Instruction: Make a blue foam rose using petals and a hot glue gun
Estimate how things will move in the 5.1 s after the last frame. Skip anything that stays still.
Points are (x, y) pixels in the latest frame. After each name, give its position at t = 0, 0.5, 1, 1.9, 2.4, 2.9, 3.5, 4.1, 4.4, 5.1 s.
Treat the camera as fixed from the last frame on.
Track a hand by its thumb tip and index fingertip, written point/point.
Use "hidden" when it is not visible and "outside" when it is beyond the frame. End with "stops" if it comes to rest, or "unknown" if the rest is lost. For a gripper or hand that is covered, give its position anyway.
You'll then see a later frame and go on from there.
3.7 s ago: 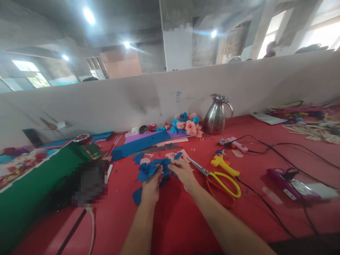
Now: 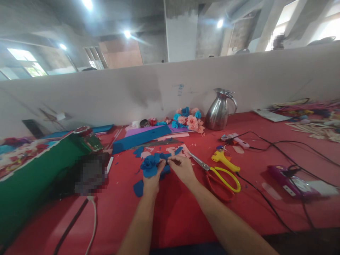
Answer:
blue foam rose: (150, 166) (152, 167) (154, 167) (153, 168) (149, 166) (157, 164) (167, 163) (171, 165) stops
blue foam petal: (164, 159) (166, 158) (166, 158) (165, 159) (166, 159) (166, 163) (179, 180) stops
yellow hot glue gun: (223, 159) (223, 159) (223, 159) (223, 159) (223, 159) (223, 159) (222, 154) (197, 185) (196, 184) (200, 179)
right hand: (170, 160)/(165, 161) (169, 163)/(163, 161) (170, 163)/(167, 163) (169, 165)/(167, 165) (172, 161)/(171, 163) (171, 164)/(172, 165) (225, 159)/(225, 157) (195, 193)/(188, 186) (194, 191)/(188, 186) (196, 186)/(193, 184)

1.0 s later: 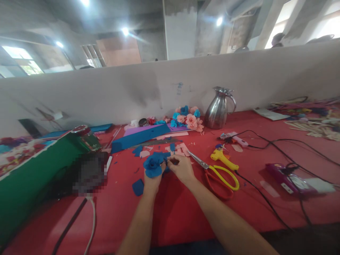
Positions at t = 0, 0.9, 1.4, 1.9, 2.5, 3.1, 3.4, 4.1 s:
blue foam rose: (153, 166) (151, 167) (148, 165) (156, 163) (165, 162) (170, 164) stops
blue foam petal: (165, 157) (164, 158) (165, 158) (165, 162) (178, 179) stops
yellow hot glue gun: (221, 157) (221, 157) (221, 157) (221, 157) (221, 153) (195, 184) (194, 183) (198, 178)
right hand: (169, 162)/(165, 162) (168, 164)/(166, 164) (171, 160)/(170, 162) (170, 163)/(171, 164) (224, 157)/(224, 156) (194, 191)/(187, 185) (193, 190)/(187, 184) (195, 184)/(192, 182)

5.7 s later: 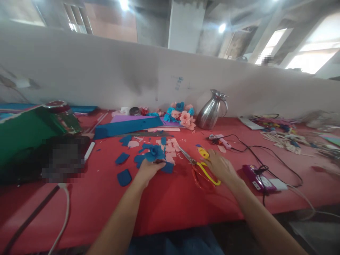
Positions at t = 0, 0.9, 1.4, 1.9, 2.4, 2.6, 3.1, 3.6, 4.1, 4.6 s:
blue foam rose: (155, 154) (135, 146) (145, 145) (153, 139) (153, 143) (151, 140) (156, 141) (159, 143) stops
blue foam petal: (168, 168) (161, 140) (166, 139) (177, 134) (173, 137) (171, 139) (170, 140) (171, 140) (171, 140) hidden
left hand: (166, 164)/(164, 161) (159, 142)/(153, 142) (164, 146)/(160, 145) (158, 142)/(159, 148) (159, 142)/(157, 146) (158, 143)/(156, 144) (162, 146)/(161, 144) (163, 147)/(162, 147) (162, 148)/(162, 148) (158, 149)/(159, 147)
right hand: (203, 159)/(206, 157) (158, 146)/(160, 146) (168, 142)/(170, 143) (180, 135)/(180, 135) (178, 136)/(178, 137) (175, 138)/(174, 139) (173, 140)/(171, 141) (172, 140)/(170, 141) (172, 140)/(170, 143) (173, 144)/(170, 143)

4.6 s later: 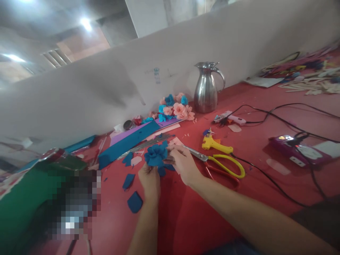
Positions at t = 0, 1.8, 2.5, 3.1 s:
blue foam rose: (156, 155) (157, 153) (149, 152) (151, 152)
right hand: (168, 152)/(165, 153) (163, 157)/(163, 160) (159, 159)/(159, 163) (162, 162)/(160, 164)

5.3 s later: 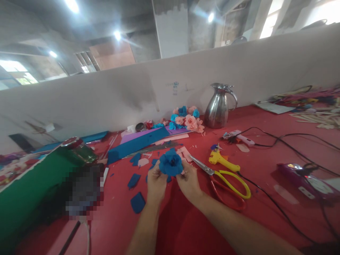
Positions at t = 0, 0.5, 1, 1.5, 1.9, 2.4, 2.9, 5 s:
blue foam rose: (171, 164) (162, 157) (170, 163) (173, 172) (173, 175) (178, 180) (177, 179) (165, 167)
left hand: (171, 171)/(167, 176) (168, 162)/(167, 162) (174, 167)/(170, 171) unknown
right hand: (178, 173)/(177, 176) (170, 171)/(164, 169) (179, 152)/(173, 160) (176, 158)/(176, 164) (175, 160)/(177, 166) (174, 166)/(175, 172) (174, 164)/(178, 169) (167, 173)/(168, 167)

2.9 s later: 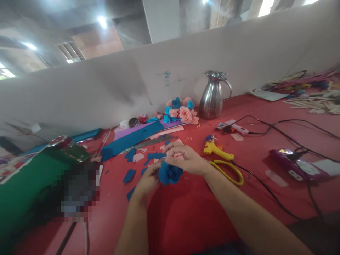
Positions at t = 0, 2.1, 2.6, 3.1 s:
blue foam rose: (170, 173) (157, 161) (156, 160) (155, 155)
left hand: (170, 175)/(163, 179) (165, 161)/(161, 165) unknown
right hand: (166, 158)/(171, 163) (159, 168)/(160, 161) (167, 152)/(170, 159) (161, 161)/(162, 160)

